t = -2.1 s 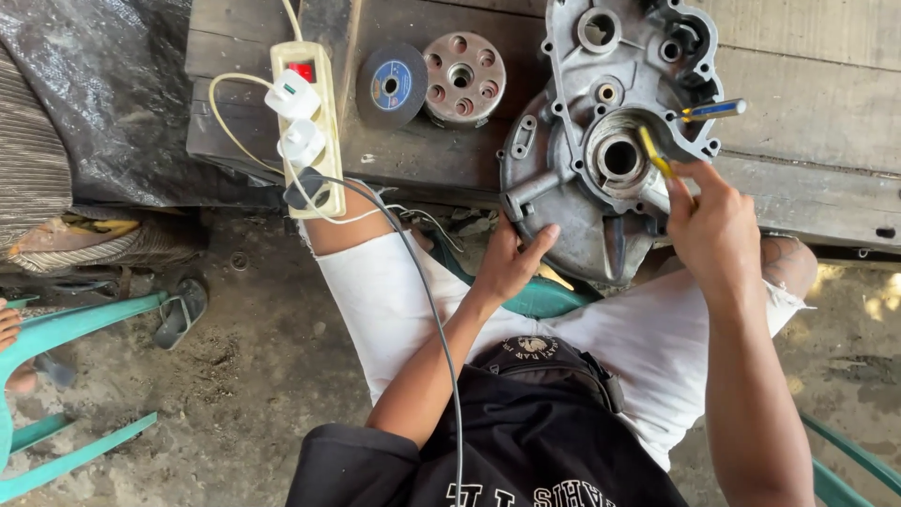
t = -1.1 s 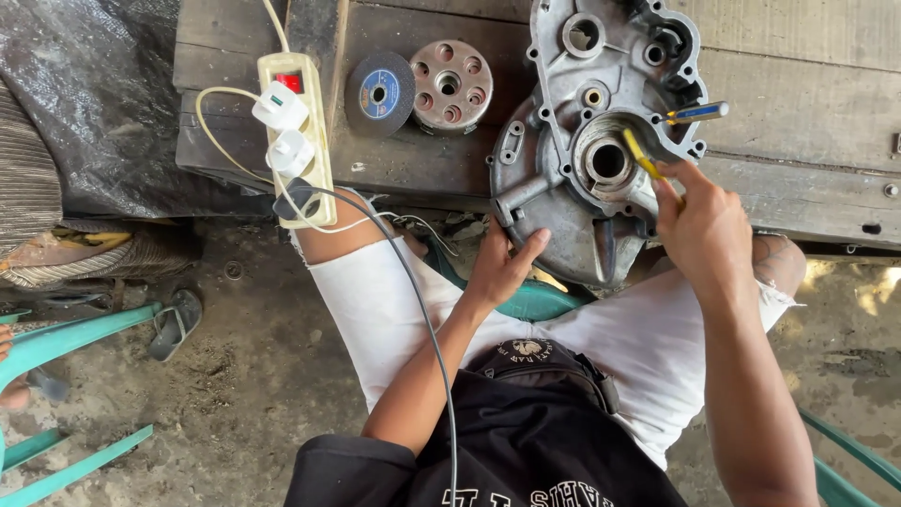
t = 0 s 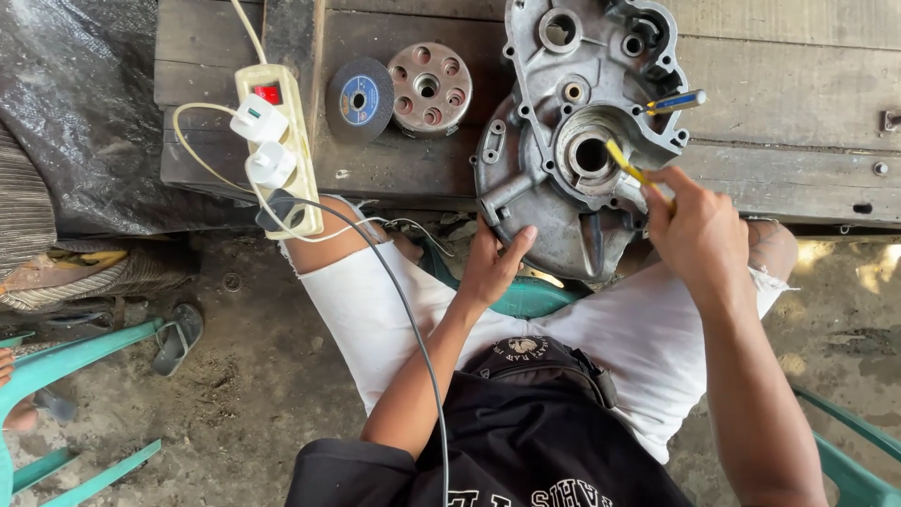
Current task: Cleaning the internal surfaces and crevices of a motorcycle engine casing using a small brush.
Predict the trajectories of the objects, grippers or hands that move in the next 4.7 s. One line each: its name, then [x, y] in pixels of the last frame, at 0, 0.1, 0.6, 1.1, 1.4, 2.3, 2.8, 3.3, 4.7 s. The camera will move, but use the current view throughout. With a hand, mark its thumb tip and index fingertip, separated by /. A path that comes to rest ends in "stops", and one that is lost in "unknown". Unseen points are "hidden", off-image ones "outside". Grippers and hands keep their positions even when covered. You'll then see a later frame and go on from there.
small yellow brush: [636, 175] [634, 151] [633, 155] [633, 158] [638, 165] [631, 180] [638, 177] [604, 152] [603, 171]
right hand: [654, 189]/[650, 177] [649, 171]/[646, 158] [648, 174]/[645, 161] [646, 180]/[644, 169] [653, 185]/[648, 174] [651, 195]/[649, 183] [655, 193]/[653, 181] [622, 167]/[621, 160] [620, 181]/[614, 171]

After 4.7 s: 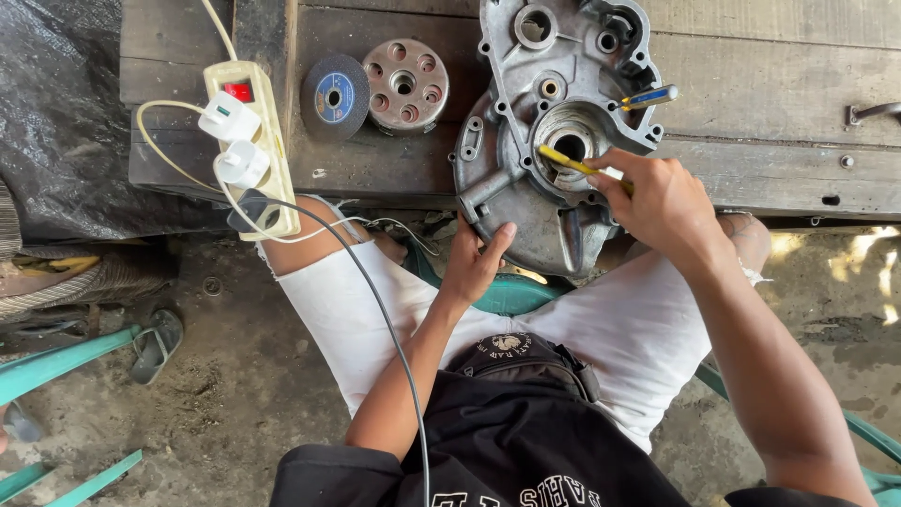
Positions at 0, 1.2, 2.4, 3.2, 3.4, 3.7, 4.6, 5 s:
small yellow brush: [580, 168] [621, 162] [617, 148] [582, 182] [572, 158] [588, 228] [545, 225] [570, 252]
left hand: [511, 228]/[493, 206] [507, 231]/[480, 197] [509, 226]/[492, 198] [509, 231]/[485, 199] [508, 232]/[486, 199] [506, 227]/[481, 192] [509, 225]/[491, 202] [508, 228]/[489, 201]
right hand: [597, 177]/[591, 167] [630, 180]/[631, 167] [632, 164]/[632, 157] [609, 189]/[607, 184] [587, 172]/[586, 166] [605, 257]/[597, 233] [575, 288]/[554, 225] [593, 314]/[578, 258]

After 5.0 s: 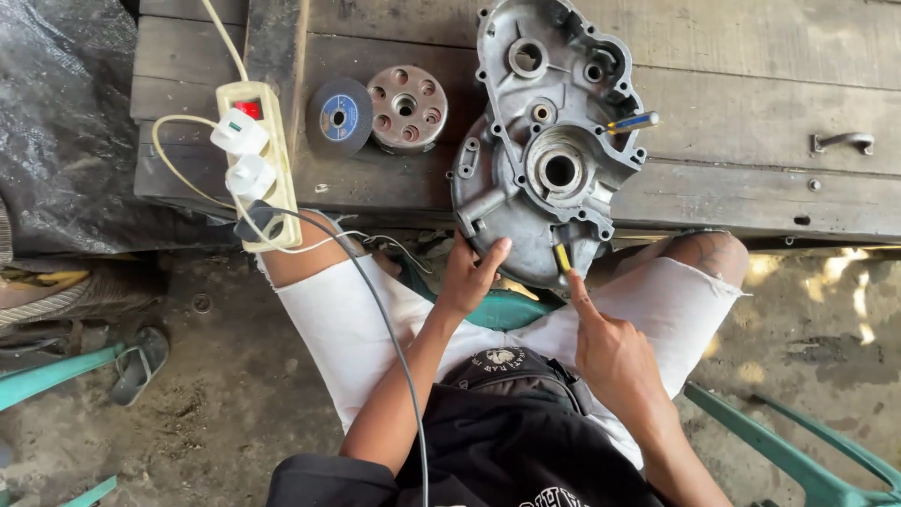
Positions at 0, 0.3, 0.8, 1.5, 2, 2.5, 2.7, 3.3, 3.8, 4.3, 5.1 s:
small yellow brush: [566, 266] [567, 255] [568, 252] [571, 275] [569, 271] [569, 267] [567, 270] [564, 251] [566, 260] [567, 283] [545, 275]
right hand: [589, 325]/[574, 271] [585, 319]/[571, 264] [584, 314]/[572, 261] [586, 336]/[575, 279] [584, 332]/[572, 278] [581, 329]/[571, 273] [578, 326]/[573, 270] [574, 310]/[570, 255] [577, 320]/[571, 265] [587, 345]/[571, 291] [564, 331]/[549, 279]

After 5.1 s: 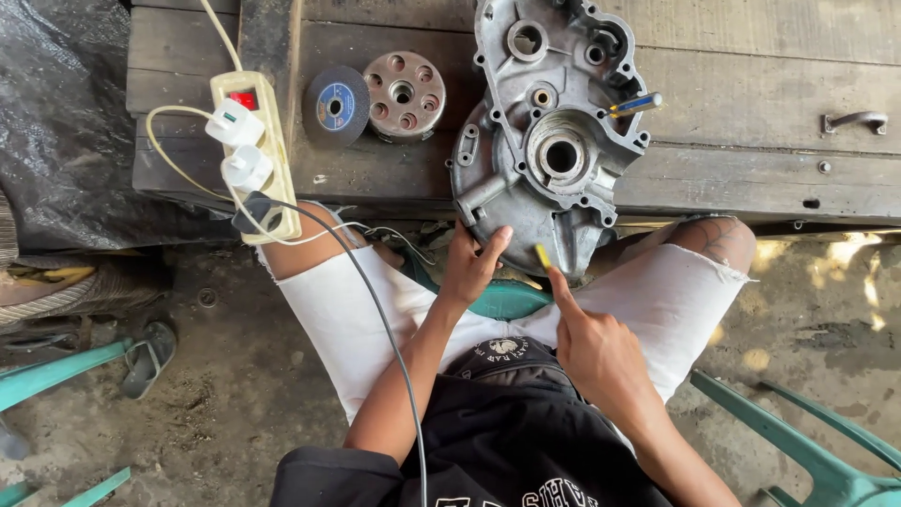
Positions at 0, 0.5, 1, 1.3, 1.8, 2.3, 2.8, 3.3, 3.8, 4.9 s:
small yellow brush: [546, 263] [552, 272] [565, 237] [594, 271] [589, 273] [589, 274] [584, 263] [569, 257] stops
right hand: [566, 320]/[550, 268] [575, 333]/[560, 280] [581, 299]/[566, 247] [616, 331]/[601, 278] [604, 333]/[593, 279] [603, 335]/[594, 280] [600, 319]/[589, 266] [585, 314]/[573, 263] [576, 313]/[569, 261] [580, 319]/[569, 264]

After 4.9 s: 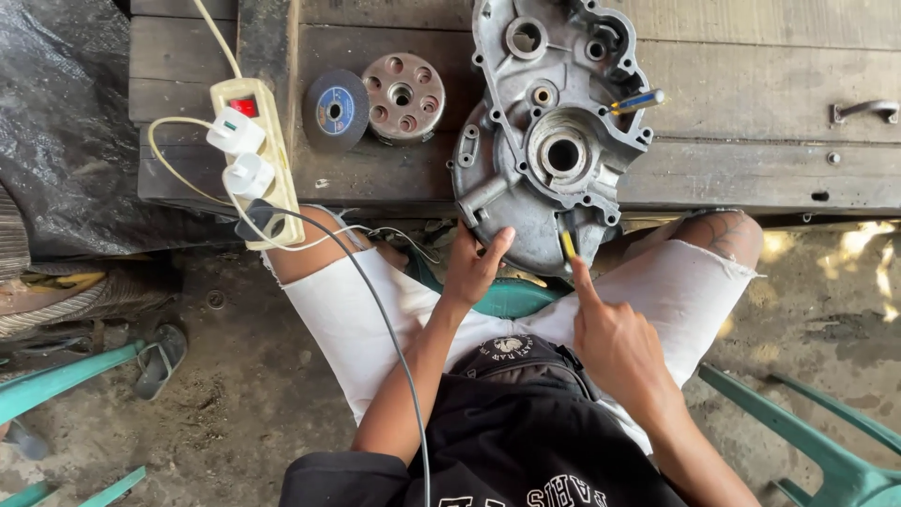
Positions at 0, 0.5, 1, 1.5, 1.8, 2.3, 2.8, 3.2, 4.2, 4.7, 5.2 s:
small yellow brush: [570, 252] [539, 234] [544, 218] [558, 222] [560, 232] [551, 232] [539, 228] [537, 224] [537, 203] [540, 204] [563, 231]
right hand: [585, 318]/[574, 263] [563, 297]/[545, 247] [576, 275]/[554, 231] [594, 269]/[568, 234] [595, 275]/[571, 241] [587, 274]/[562, 242] [575, 270]/[553, 239] [574, 272]/[549, 234] [571, 256]/[542, 211] [573, 257]/[545, 213] [586, 273]/[577, 215]

